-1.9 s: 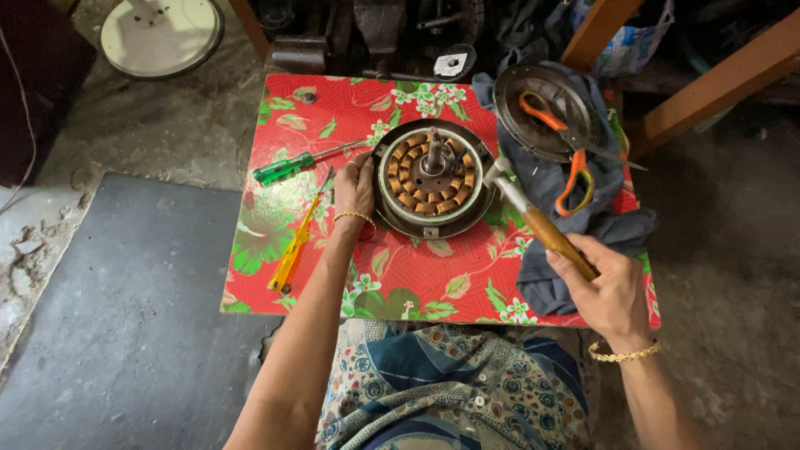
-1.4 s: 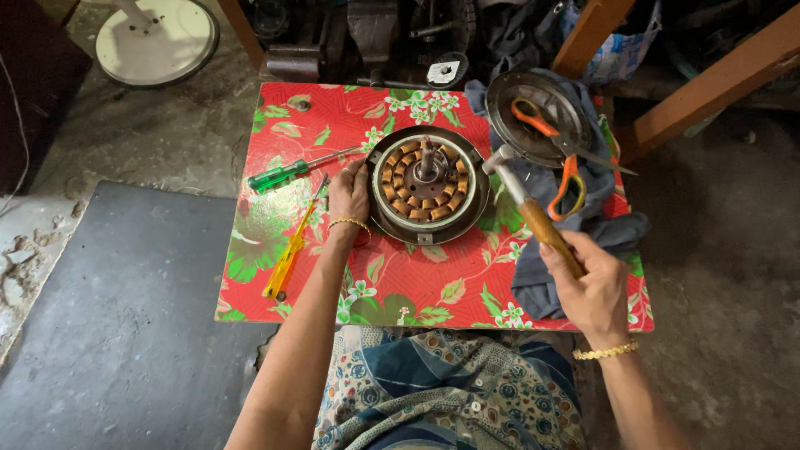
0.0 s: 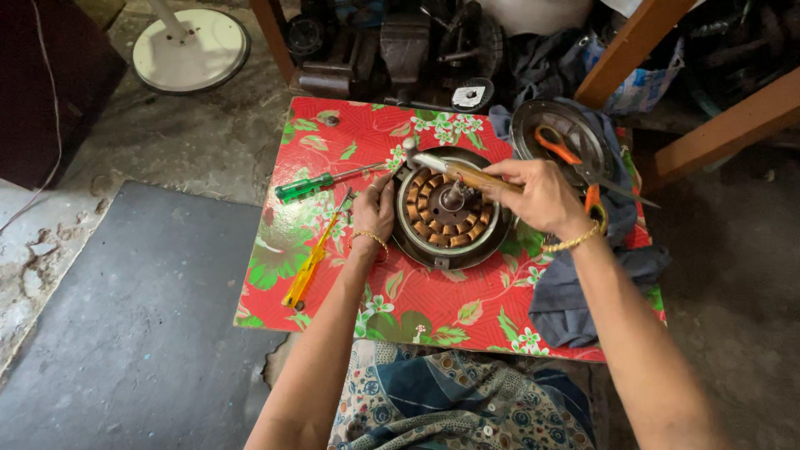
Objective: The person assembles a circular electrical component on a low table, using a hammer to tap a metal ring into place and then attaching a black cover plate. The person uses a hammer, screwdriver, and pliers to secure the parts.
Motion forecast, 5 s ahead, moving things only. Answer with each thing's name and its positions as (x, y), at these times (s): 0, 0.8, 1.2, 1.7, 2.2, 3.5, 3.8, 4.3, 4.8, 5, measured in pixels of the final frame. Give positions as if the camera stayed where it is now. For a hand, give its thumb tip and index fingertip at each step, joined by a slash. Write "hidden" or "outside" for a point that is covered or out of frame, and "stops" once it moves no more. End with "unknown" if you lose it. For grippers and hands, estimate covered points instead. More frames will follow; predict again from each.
wooden-handled hammer: (465, 174) (498, 152) (513, 176) (528, 171) stops
right hand: (484, 188)/(481, 170) (507, 176)/(516, 165) (520, 198)/(525, 193) (519, 199)/(520, 195) (456, 195)/(461, 160) (537, 202)/(534, 221) (536, 203)/(527, 222) (538, 198)/(526, 221) (535, 195)/(530, 216) (536, 194)/(544, 207)

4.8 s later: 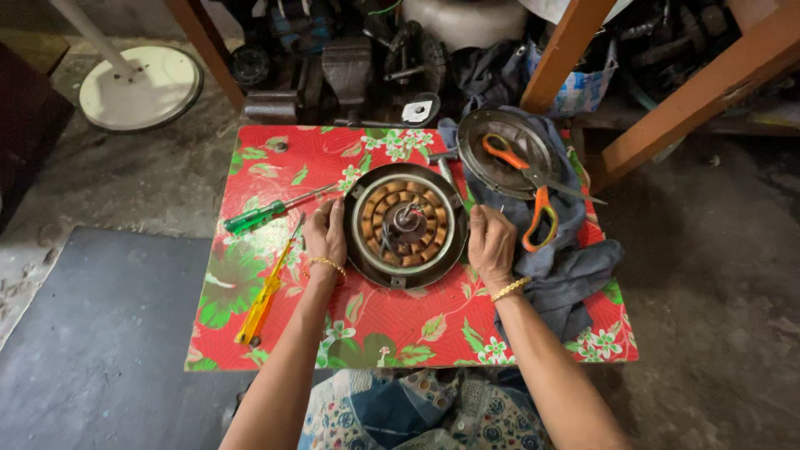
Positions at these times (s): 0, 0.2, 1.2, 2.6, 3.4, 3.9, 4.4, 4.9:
orange-handled scissors: (538, 179) (538, 179) (408, 162) (308, 205) (293, 205) (292, 182) (286, 175) (286, 175)
green-handled screwdriver: (276, 209) (276, 209) (276, 209) (276, 209) (273, 201) (268, 178) (261, 171) (261, 171)
yellow-handled screwdriver: (270, 286) (270, 286) (270, 286) (270, 286) (232, 332) (226, 288) (242, 259) (244, 249)
left hand: (337, 203)/(337, 201) (329, 202)/(333, 199) (394, 189)/(357, 145) (296, 214)/(272, 190) (279, 265)/(267, 239) (279, 232)/(276, 224) (304, 222)/(294, 203) (309, 227)/(298, 211)
right hand: (476, 206)/(477, 226) (475, 205)/(485, 216) (446, 217)/(456, 183) (492, 209)/(510, 181) (489, 210)/(507, 182) (489, 210)/(506, 183) (487, 207)/(506, 179) (483, 184)/(492, 176)

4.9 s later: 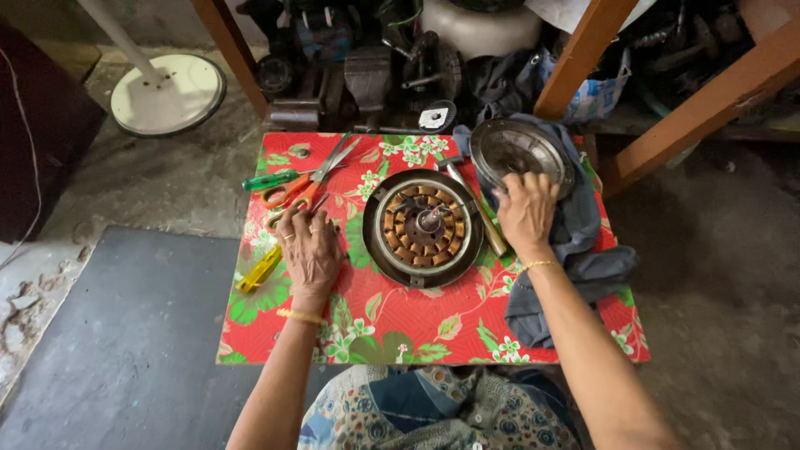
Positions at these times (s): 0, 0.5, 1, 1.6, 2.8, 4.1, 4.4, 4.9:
round black cover plate: (520, 159) (544, 107) (477, 214) (492, 228) (442, 218) (457, 208) (455, 207) (449, 212)
left hand: (332, 228)/(323, 212) (327, 223)/(313, 206) (418, 249)/(402, 206) (454, 271)/(448, 256) (374, 189)/(381, 180) (372, 186)/(375, 178) (369, 183)/(374, 177) (370, 187)/(375, 184)
right hand: (501, 189)/(509, 182) (613, 105)/(616, 111) (550, 203)/(539, 195) (545, 205)/(544, 191) (501, 252)/(515, 239) (464, 199)/(449, 198) (453, 210)/(440, 208) (463, 196)/(450, 195)

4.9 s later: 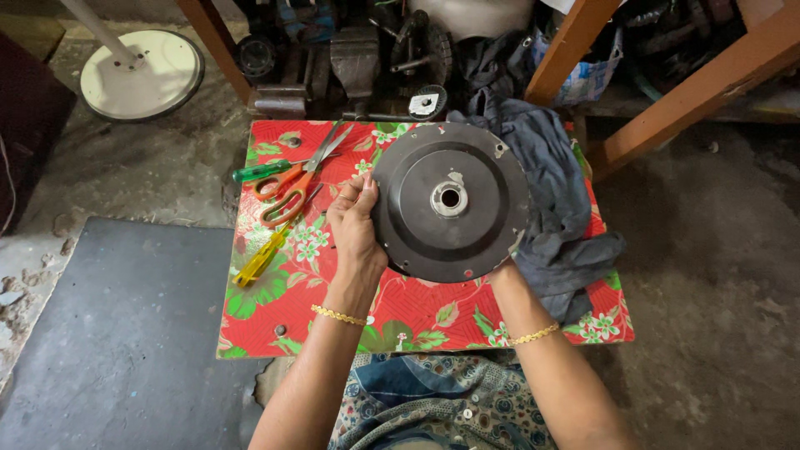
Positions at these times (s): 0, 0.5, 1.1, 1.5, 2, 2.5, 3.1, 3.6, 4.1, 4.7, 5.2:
right hand: (463, 184)/(450, 182) (461, 187)/(448, 186) (462, 179)/(449, 179) (501, 164)/(488, 167) (501, 158)/(491, 167) (498, 151)/(488, 161) (504, 154)/(493, 160) (526, 155)/(512, 160) (496, 161)/(484, 166) (483, 163)/(472, 169) (474, 162)/(463, 169)

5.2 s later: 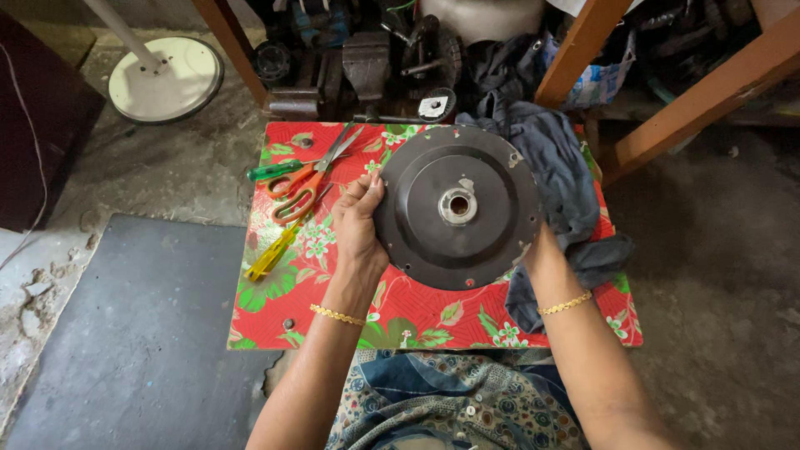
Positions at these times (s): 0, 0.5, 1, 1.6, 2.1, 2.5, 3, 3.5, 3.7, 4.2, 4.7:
round black cover plate: (458, 206) (453, 210) (459, 201) (451, 188) (451, 187) (451, 187) (452, 184) (455, 183) (456, 182) (459, 168) (457, 185)
left hand: (376, 180)/(382, 176) (381, 184)/(387, 181) (392, 172)/(396, 170) (382, 166)/(385, 163) (427, 171)/(399, 133) (460, 182)/(443, 132) (454, 179)/(440, 131) (449, 181)/(425, 133) (445, 188)/(393, 143) (449, 150)/(405, 120) (440, 157)/(401, 140)
right hand: (476, 161)/(465, 168) (508, 160)/(490, 162) (507, 159)/(496, 147) (492, 148)/(485, 137) (490, 149)/(507, 116) (435, 191)/(456, 126) (443, 188)/(458, 129) (463, 177)/(493, 126) (482, 169)/(522, 133) (483, 144)/(507, 117) (477, 155)/(495, 142)

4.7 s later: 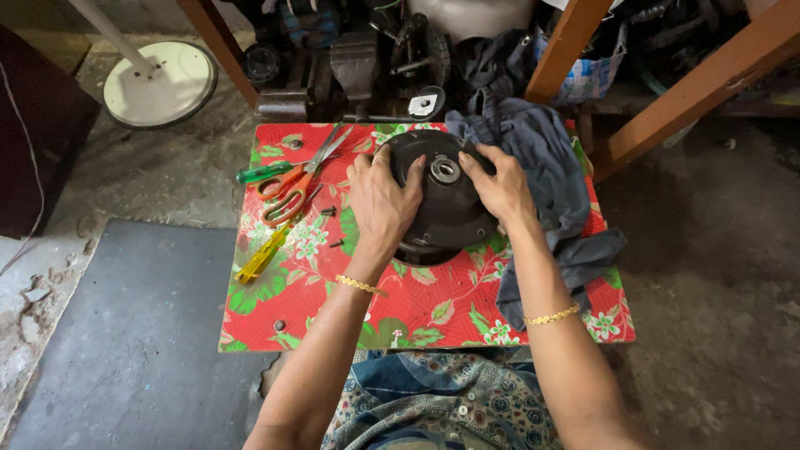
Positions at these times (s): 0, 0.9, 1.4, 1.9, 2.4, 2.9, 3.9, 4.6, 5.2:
round black cover plate: (441, 188) (435, 188) (431, 188) (429, 190) (427, 194) (422, 197) (421, 211) (416, 205) (415, 205)
left hand: (421, 160)/(383, 144) (415, 184)/(371, 166) (419, 168)/(385, 145) (411, 167)/(402, 151) (414, 178)/(393, 160) (408, 185)/(384, 165) (383, 193)/(376, 186) (384, 217)/(361, 198) (385, 216)/(324, 190)
right hand: (461, 157)/(479, 144) (450, 154)/(460, 129) (458, 160)/(455, 152) (462, 164)/(475, 149) (438, 180)/(446, 181) (442, 173)/(448, 178) (458, 158)/(449, 168) (479, 201)/(480, 186) (484, 199)/(481, 196)

